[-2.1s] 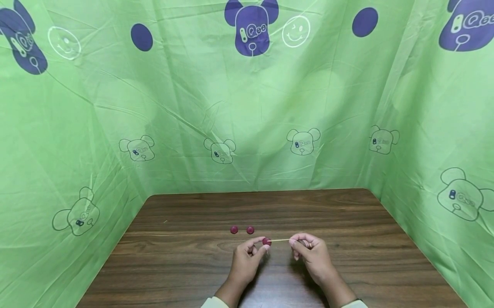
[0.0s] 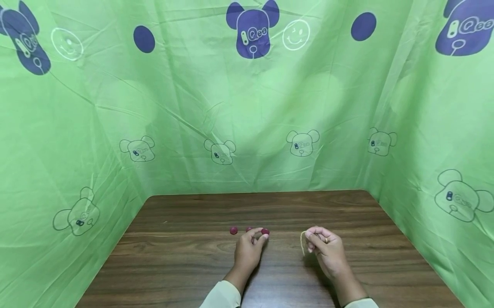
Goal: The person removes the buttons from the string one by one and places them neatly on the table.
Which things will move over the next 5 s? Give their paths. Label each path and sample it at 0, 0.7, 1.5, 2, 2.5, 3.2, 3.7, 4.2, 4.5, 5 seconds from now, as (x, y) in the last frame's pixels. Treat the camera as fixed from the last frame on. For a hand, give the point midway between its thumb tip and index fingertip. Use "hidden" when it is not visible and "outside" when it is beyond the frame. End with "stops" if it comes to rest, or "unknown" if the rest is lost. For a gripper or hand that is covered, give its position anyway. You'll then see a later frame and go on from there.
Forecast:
gray button: hidden hidden hidden hidden hidden hidden (291, 244) (289, 244) (286, 247) (283, 251)
yellow string with buttons: (304, 234) (304, 233) (303, 233) (302, 233) (301, 236) (300, 241) (299, 242) (299, 243) (298, 246) (296, 250)
left hand: (265, 234) (266, 230) (269, 232) (268, 233) (268, 236) (284, 255) stops
right hand: (306, 237) (306, 236) (306, 236) (305, 236) (303, 238) (295, 241) (293, 242) (290, 248) (289, 252) (289, 257)

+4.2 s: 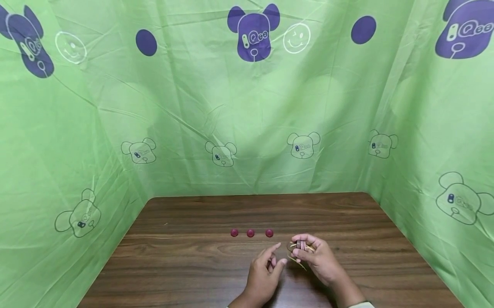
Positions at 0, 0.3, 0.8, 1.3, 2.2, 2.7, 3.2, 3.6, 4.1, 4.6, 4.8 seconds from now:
gray button: (289, 246) (287, 249) (284, 253) (281, 257) (281, 255) (280, 254) (275, 251) (267, 248) (261, 246) (252, 243) (248, 241)
left hand: (284, 255) (284, 255) (284, 256) (285, 261) (283, 259) (282, 258) (277, 254) (269, 251) (262, 249) (252, 246) (248, 244)
right hand: (291, 251) (290, 254) (289, 259) (288, 261) (288, 257) (289, 258) (291, 256) (292, 254) (294, 251) stops

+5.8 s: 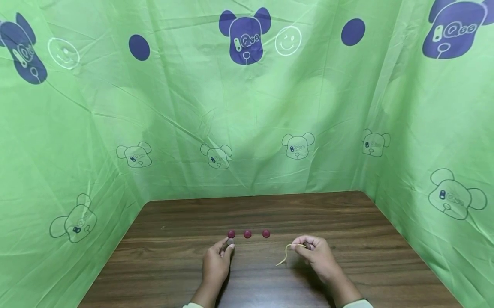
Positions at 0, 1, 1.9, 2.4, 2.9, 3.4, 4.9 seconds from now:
left hand: (229, 244) (229, 248) (230, 249) (229, 248) (229, 245) (234, 243) (267, 253)

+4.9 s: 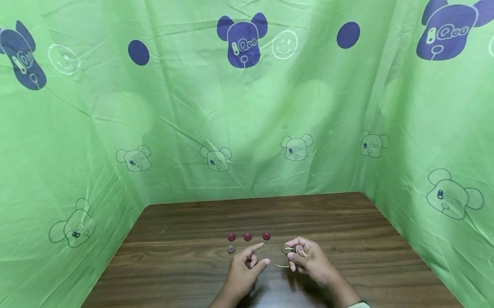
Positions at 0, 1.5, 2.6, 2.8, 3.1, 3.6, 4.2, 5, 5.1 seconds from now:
gray button: (285, 250) (279, 253) (276, 252) (275, 251) (275, 251) (274, 252) (269, 250) (262, 249) (262, 248)
left hand: (267, 255) (282, 258) (279, 256) (278, 255) (276, 254) (276, 255) (269, 254) (263, 252) (262, 252)
right hand: (286, 254) (283, 259) (286, 258) (286, 258) (284, 260) (286, 259) (288, 255) (297, 246) (297, 245)

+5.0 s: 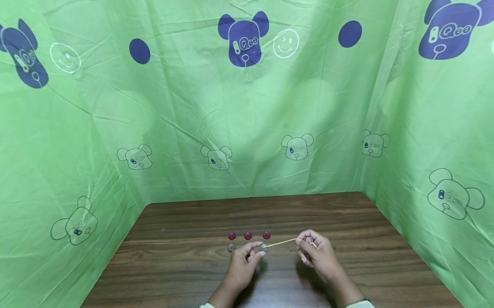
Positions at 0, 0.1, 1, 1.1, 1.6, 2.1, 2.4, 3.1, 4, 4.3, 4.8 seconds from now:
gray button: (262, 247) (262, 247) (252, 247) (252, 247) (250, 247) stops
left hand: (263, 251) (263, 251) (252, 250) (252, 250) (248, 250) stops

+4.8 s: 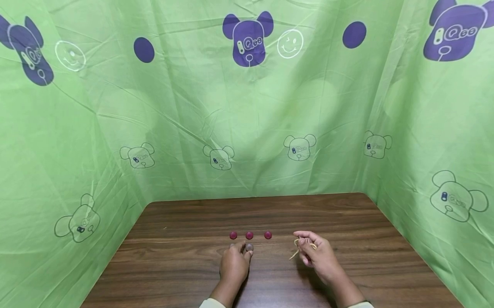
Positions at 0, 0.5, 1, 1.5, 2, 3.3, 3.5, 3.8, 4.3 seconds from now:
gray button: hidden hidden (293, 240) (291, 242) (289, 244) (280, 255) stops
yellow string with buttons: (301, 241) (302, 242) (300, 244) (299, 245) (298, 247) (293, 255) stops
left hand: (247, 249) (247, 249) (248, 248) (257, 249) (267, 252) (280, 259) (280, 260) (281, 263) (281, 264)
right hand: (295, 240) (294, 244) (293, 244) (292, 247) (291, 249) (284, 260) (282, 262) stops

